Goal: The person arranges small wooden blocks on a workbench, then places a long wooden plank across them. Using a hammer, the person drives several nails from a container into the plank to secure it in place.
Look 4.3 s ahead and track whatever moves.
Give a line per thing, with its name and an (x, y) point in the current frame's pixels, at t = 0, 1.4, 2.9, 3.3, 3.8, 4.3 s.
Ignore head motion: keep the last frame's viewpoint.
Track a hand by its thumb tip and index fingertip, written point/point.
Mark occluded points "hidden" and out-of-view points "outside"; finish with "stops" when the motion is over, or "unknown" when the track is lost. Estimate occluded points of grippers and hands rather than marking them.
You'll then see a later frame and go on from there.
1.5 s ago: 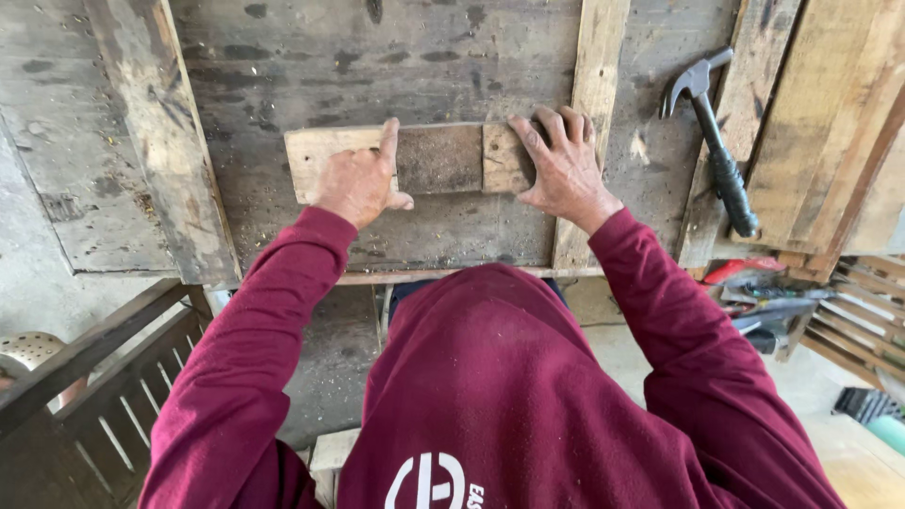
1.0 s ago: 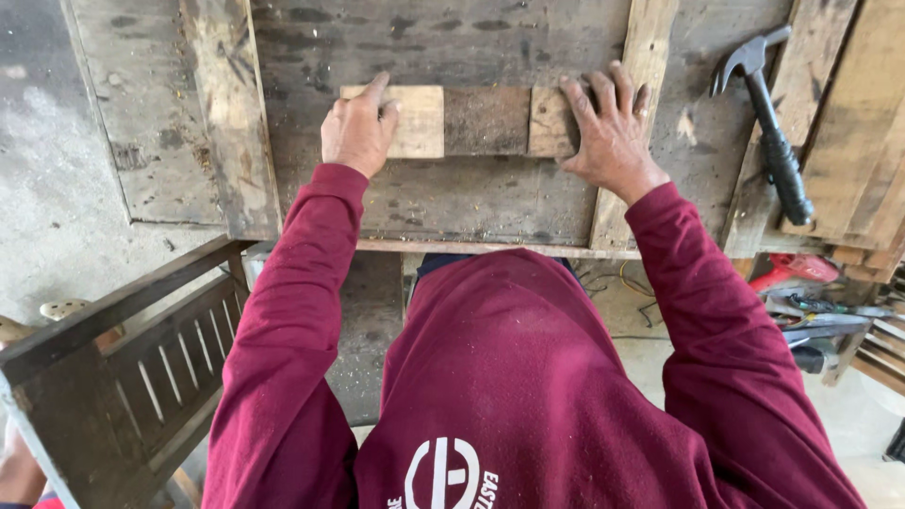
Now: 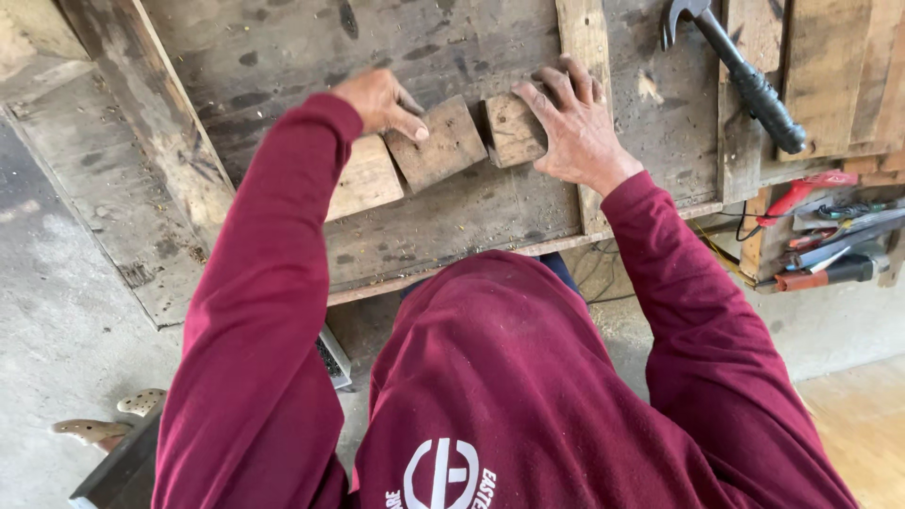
pale wooden block: (356, 177) (356, 177) (356, 177) (356, 177) (356, 177) (342, 164)
dark brown wooden block: (436, 143) (449, 162) (596, 227) (602, 227) (579, 215) (579, 215)
tan wooden block: (520, 127) (526, 141) (700, 210) (721, 202) (730, 188) (730, 188)
left hand: (424, 140)/(419, 126) (461, 209)/(424, 135) (608, 282)/(601, 207) (618, 288)/(600, 209) (377, 288)/(379, 273) (307, 264)/(312, 252)
right hand: (542, 161)/(518, 89) (527, 175)/(505, 104) (744, 246)/(737, 195) (770, 245)/(765, 191) (486, 306)/(468, 256) (365, 209)/(316, 148)

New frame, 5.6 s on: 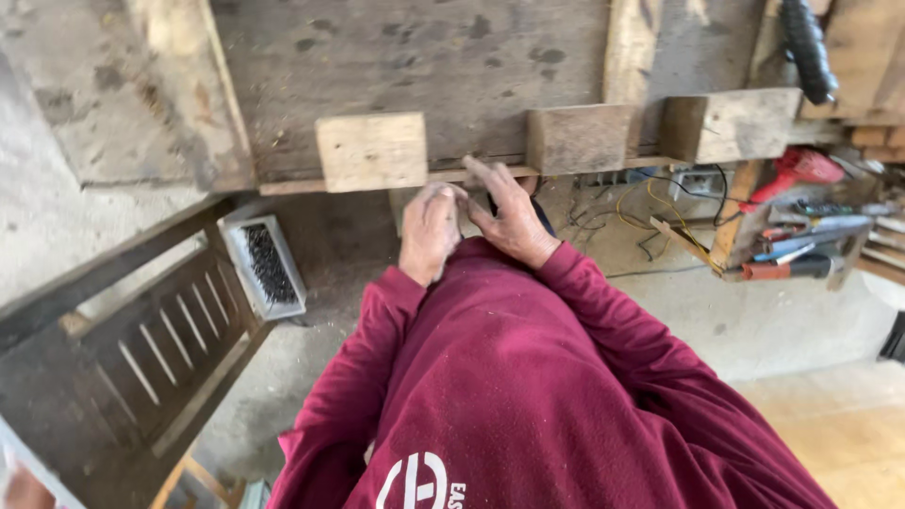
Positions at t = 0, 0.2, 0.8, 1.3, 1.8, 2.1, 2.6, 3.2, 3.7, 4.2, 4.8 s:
long pale wooden plank: hidden hidden outside outside outside outside (711, 78) (564, 149) (574, 144) (570, 138) (554, 140)
left hand: (444, 189)/(461, 199) (516, 174)/(530, 185) (812, 46)/(835, 69) outside outside (888, 18)/(847, 24) (648, 129)/(623, 127) (579, 154)/(551, 94) (759, 181)/(765, 88) (751, 166)/(763, 81) (752, 166)/(757, 83)
right hand: (470, 206)/(468, 157) (541, 204)/(545, 167) (896, 91)/outside outside outside outside (793, 109)/(780, 71) (715, 158)/(672, 165) (813, 171)/(807, 162) (826, 153)/(815, 138) (840, 147)/(849, 133)

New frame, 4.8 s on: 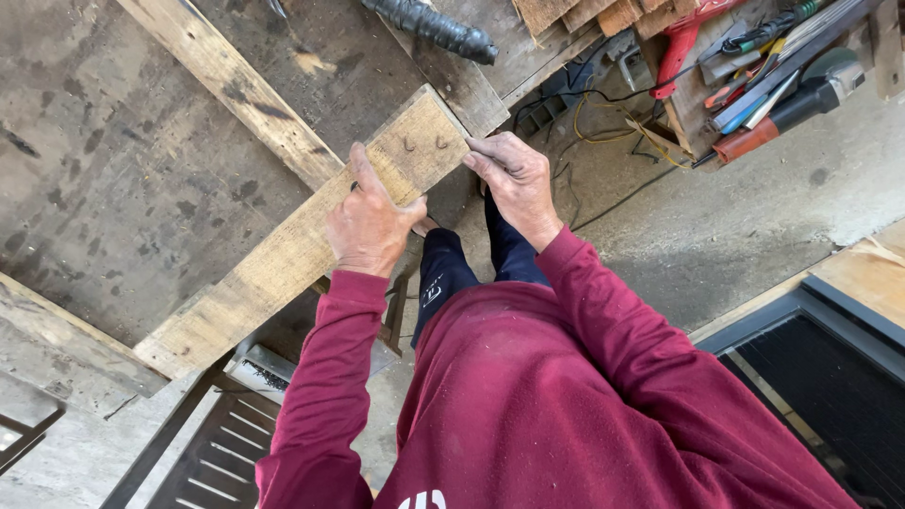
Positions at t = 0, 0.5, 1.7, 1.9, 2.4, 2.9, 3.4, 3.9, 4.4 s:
claw hammer with black grip: (407, 14) (407, 14) (407, 14) (407, 14) (404, 2) (400, 1) (561, 245) (524, 230) (517, 254)
handful of nails: hidden hidden (393, 253) (404, 245) (409, 150) (409, 131) (404, 135) (399, 139) (393, 144)
single steel nail: hidden hidden (404, 268) (425, 214) (448, 175) (471, 135) (495, 95) (491, 100) (455, 155)
left hand: (428, 203)/(351, 148) (429, 199)/(351, 138) (346, 228)/(367, 237) (374, 215)/(398, 214) (423, 134)/(415, 130) (426, 112)/(419, 111) (476, 100)/(486, 87) (472, 98)/(472, 96) (436, 145)/(433, 145)
right hand: (469, 159)/(469, 140) (472, 157)/(471, 142) (410, 280)/(412, 274) (440, 226)/(442, 227) (435, 25)/outside (466, 59)/(472, 41) (537, 284)/(536, 276) (506, 265)/(501, 263) (492, 301)/(502, 294)

